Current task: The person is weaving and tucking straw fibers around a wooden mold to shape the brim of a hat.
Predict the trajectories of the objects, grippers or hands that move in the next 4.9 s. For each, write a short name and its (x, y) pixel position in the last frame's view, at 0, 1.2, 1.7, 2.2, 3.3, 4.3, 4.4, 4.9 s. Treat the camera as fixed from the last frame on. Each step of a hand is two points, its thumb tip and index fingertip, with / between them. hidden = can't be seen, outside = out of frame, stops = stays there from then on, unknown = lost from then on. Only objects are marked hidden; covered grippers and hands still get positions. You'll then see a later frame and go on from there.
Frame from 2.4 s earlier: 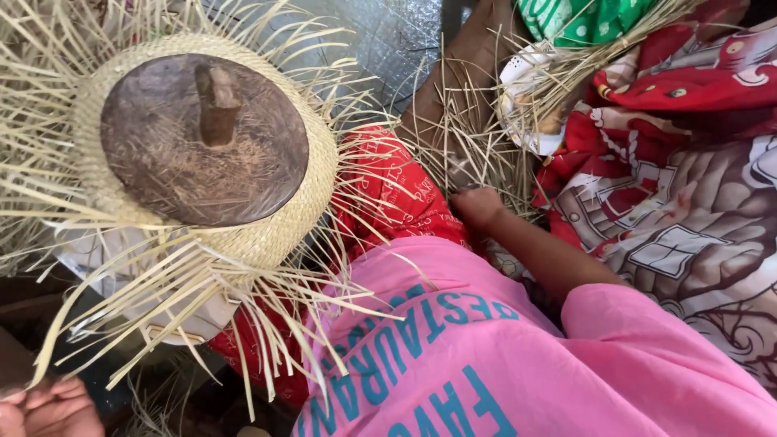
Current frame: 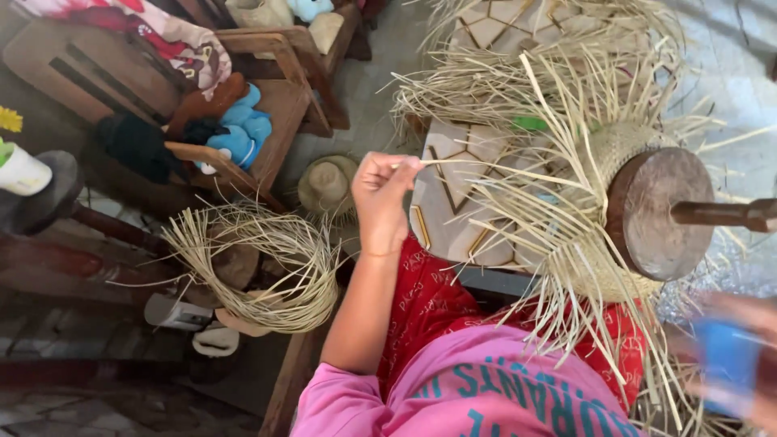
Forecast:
partly woven straw hat on wooden mold: (625, 216) (572, 159) (572, 159) (576, 158) (582, 156) (587, 164) (588, 162) (594, 161)
blue plastic cup: (726, 364) hidden (632, 343) hidden hidden hidden hidden hidden
left hand: (420, 160)/(410, 160) (660, 372)/(697, 379) (466, 249)/(485, 240) (541, 209)/(531, 189) (549, 193)/(532, 174) (547, 189)/(525, 208) (536, 207)/(499, 226) (558, 202)/(567, 205)

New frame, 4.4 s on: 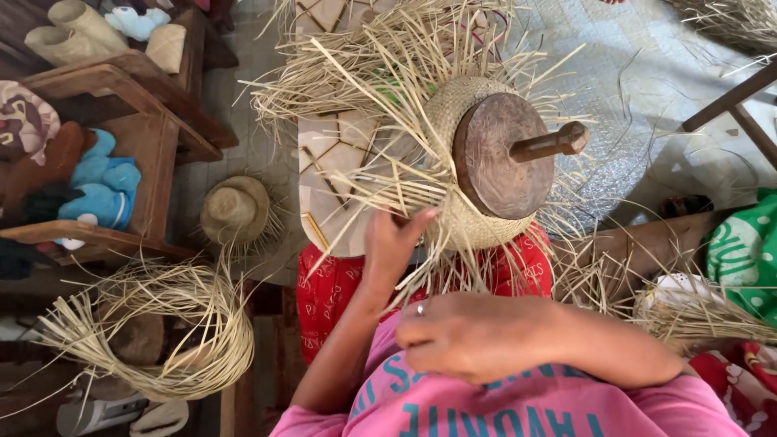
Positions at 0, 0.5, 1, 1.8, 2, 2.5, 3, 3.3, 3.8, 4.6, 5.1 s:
left hand: (429, 211)/(401, 233) (444, 205)/(455, 207) (488, 246)/(480, 264) (339, 284)/(333, 293) (280, 287)/(274, 293) (415, 182)/(417, 176) (220, 123)/(194, 111) (338, 263)/(344, 265) (431, 217)/(434, 222) (414, 239)/(415, 234) (433, 249)/(432, 248)
right hand: (437, 365)/(438, 360) (463, 405)/(456, 392) (434, 190)/(438, 190) (409, 154)/(402, 144) (430, 187)/(427, 185) (430, 189)/(443, 187) (436, 191)/(448, 188) (437, 186)/(444, 185) (442, 254)/(428, 274) (405, 275)/(411, 298) (437, 159)/(459, 181)

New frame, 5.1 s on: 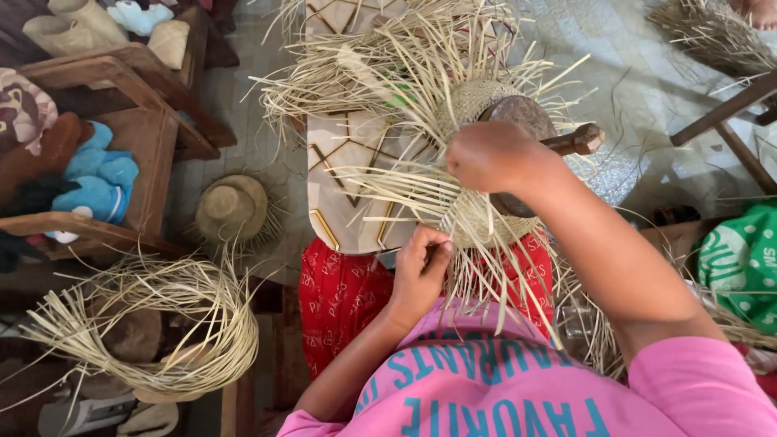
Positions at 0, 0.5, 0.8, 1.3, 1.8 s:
left hand: (449, 247)/(447, 246) (441, 240)/(440, 241) (429, 226)/(431, 230) (436, 233)/(440, 230) (435, 229)/(438, 230)
right hand: (454, 159)/(475, 180) (454, 160)/(465, 169) (450, 124)/(456, 138) (462, 149)/(463, 156) (505, 211)/(480, 183)

